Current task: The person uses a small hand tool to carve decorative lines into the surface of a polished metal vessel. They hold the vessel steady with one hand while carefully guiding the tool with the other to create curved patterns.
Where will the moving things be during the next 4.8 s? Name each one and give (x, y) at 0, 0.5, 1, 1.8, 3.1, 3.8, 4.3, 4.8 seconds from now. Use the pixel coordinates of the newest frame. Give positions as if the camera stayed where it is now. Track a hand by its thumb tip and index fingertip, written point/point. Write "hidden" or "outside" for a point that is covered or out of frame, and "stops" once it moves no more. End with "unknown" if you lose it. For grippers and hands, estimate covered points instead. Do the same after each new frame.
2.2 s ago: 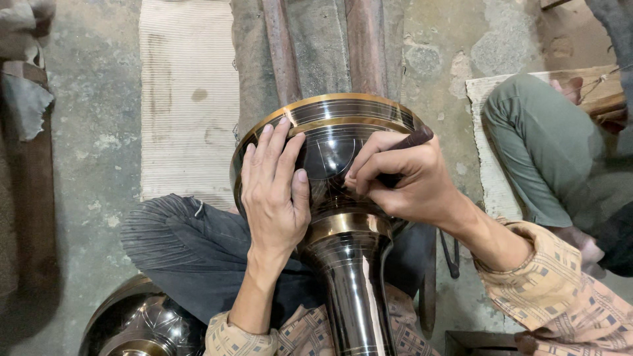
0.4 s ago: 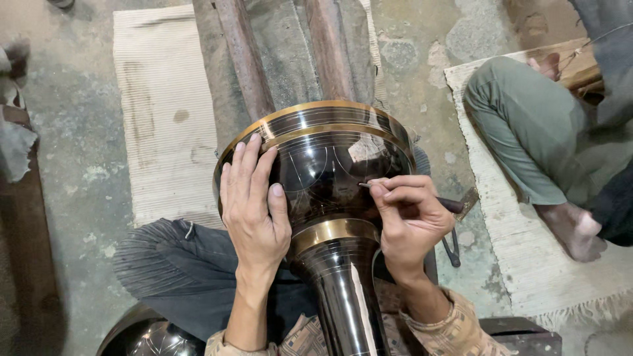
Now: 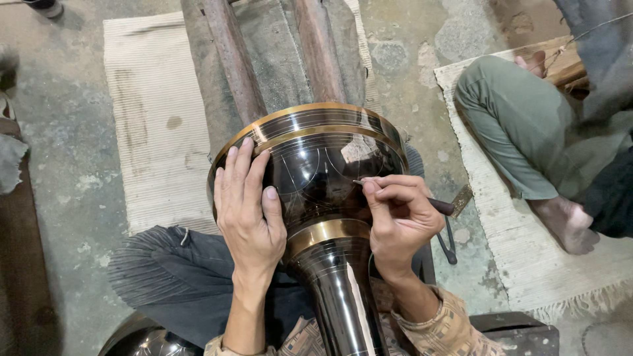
dark-handled engraving tool: (405, 196) (405, 198) (402, 199) (398, 202) (392, 205) (388, 208) (385, 210) (436, 184)
left hand: (268, 183)/(264, 150) (268, 185)/(264, 149) (268, 182)/(264, 147) (269, 183)/(264, 147) (268, 181)/(263, 146) (268, 181)/(263, 146) (269, 182)/(264, 147) (308, 282)/(323, 232)
right hand: (368, 184)/(374, 193) (366, 184)/(374, 196) (363, 188)/(370, 199) (358, 191)/(365, 204) (352, 196)/(357, 208) (347, 201)/(354, 211) (343, 206)/(349, 215) (412, 172)/(411, 160)

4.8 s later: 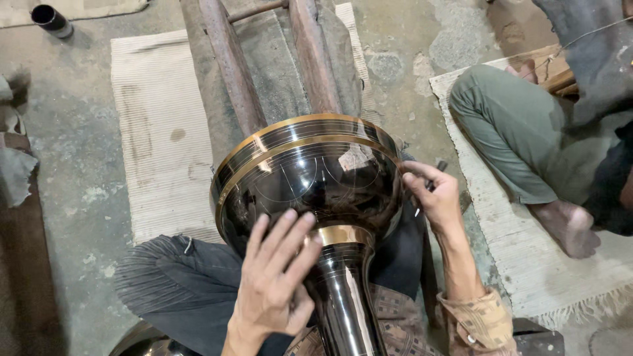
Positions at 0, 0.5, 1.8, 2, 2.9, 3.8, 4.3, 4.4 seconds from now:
dark-handled engraving tool: (429, 188) (423, 166) (383, 170) (379, 170) (378, 168) (379, 170) (378, 174) (380, 176)
left hand: (304, 284)/(317, 234) (363, 323)/(364, 320) (278, 205)/(285, 182) (273, 165)/(272, 136) (275, 164)/(274, 131) (275, 163)/(274, 131) unknown
right hand: (406, 176)/(404, 166) (392, 155)/(389, 151) (343, 180)/(346, 159) (336, 177)/(337, 165) (333, 174)/(335, 172) (335, 178)/(336, 178) stops

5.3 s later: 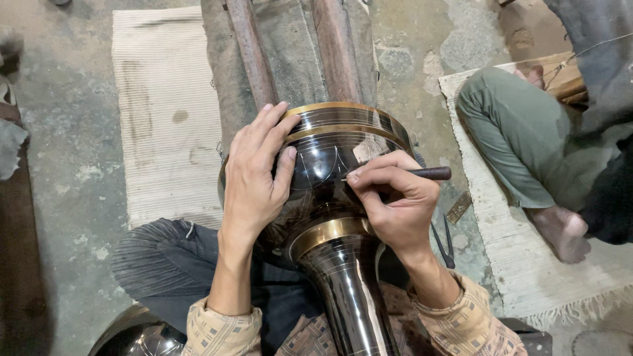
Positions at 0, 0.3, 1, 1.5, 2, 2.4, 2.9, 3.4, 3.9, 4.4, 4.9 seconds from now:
dark-handled engraving tool: (399, 176) (398, 179) (397, 199) (401, 192) (360, 152) (353, 150) (356, 153) (359, 154) (365, 159) (370, 165) (377, 172)
left hand: (291, 148)/(292, 115) (291, 147)/(292, 114) (288, 151)/(293, 123) (287, 155)/(293, 123) (287, 157)/(287, 127) stops
right hand: (355, 180)/(356, 180) (357, 185)/(356, 187) (351, 199)/(355, 206) (360, 196)/(365, 200) (327, 174)/(321, 170) (324, 172)/(317, 169) (329, 178)/(321, 179) (334, 180)/(327, 183) (345, 183)/(334, 190) (351, 188)/(340, 194) (353, 200)/(347, 204)

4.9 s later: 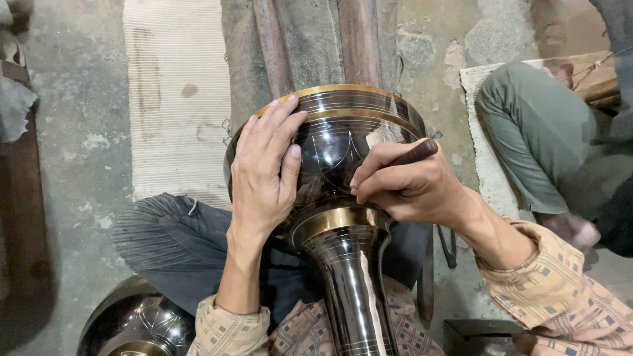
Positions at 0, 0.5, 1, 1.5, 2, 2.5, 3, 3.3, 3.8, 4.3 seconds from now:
dark-handled engraving tool: (396, 167) (401, 172) (437, 183) (434, 186) (432, 189) (428, 195) (426, 197) (419, 201) (415, 203) (412, 206)
right hand: (367, 194)/(361, 199) (369, 195)/(369, 199) (397, 172)/(405, 175) (393, 173)/(400, 176) (394, 173)/(399, 176) (388, 179)/(395, 184) (387, 180)/(393, 185) (379, 186)/(385, 191) (373, 190)/(380, 196) (370, 193)/(375, 199)

